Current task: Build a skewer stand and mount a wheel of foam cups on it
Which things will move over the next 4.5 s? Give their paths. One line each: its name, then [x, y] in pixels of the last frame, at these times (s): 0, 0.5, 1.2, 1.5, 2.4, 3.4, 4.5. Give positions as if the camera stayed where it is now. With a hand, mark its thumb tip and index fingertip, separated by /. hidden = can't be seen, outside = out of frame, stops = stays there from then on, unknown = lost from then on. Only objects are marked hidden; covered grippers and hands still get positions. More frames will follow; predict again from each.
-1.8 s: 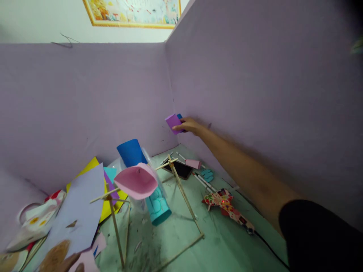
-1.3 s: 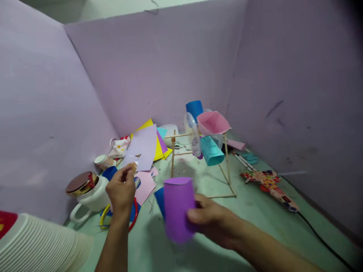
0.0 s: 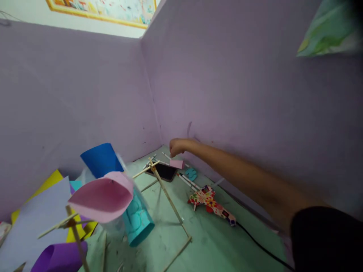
small pink foam cup: [176, 164] [162, 200] outside outside outside outside outside

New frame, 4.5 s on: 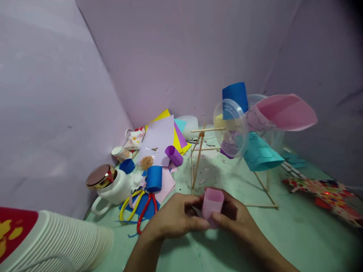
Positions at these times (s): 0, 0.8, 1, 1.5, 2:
purple foam cup: [174, 156] [170, 156] [179, 188] [214, 214] [210, 215]
small pink foam cup: [212, 207] [222, 215] [227, 216] [243, 226] [238, 223]
left hand: [210, 227]/[214, 211] [168, 161]/[167, 160] [169, 183]/[169, 191] [221, 234]/[208, 199] [228, 238]/[213, 207]
right hand: [211, 213]/[203, 194] [223, 221]/[213, 197] [230, 218]/[216, 193] [245, 245]/[234, 211] [245, 244]/[232, 206]

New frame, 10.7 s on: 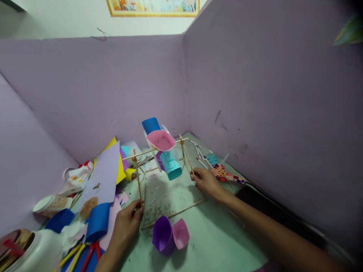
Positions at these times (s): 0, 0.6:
skewer stand with foam cup wheel: [163, 164] [169, 131]
left hand: [143, 207]/[145, 205] [152, 165]/[152, 167]
right hand: [192, 176]/[191, 179] [190, 144]/[191, 146]

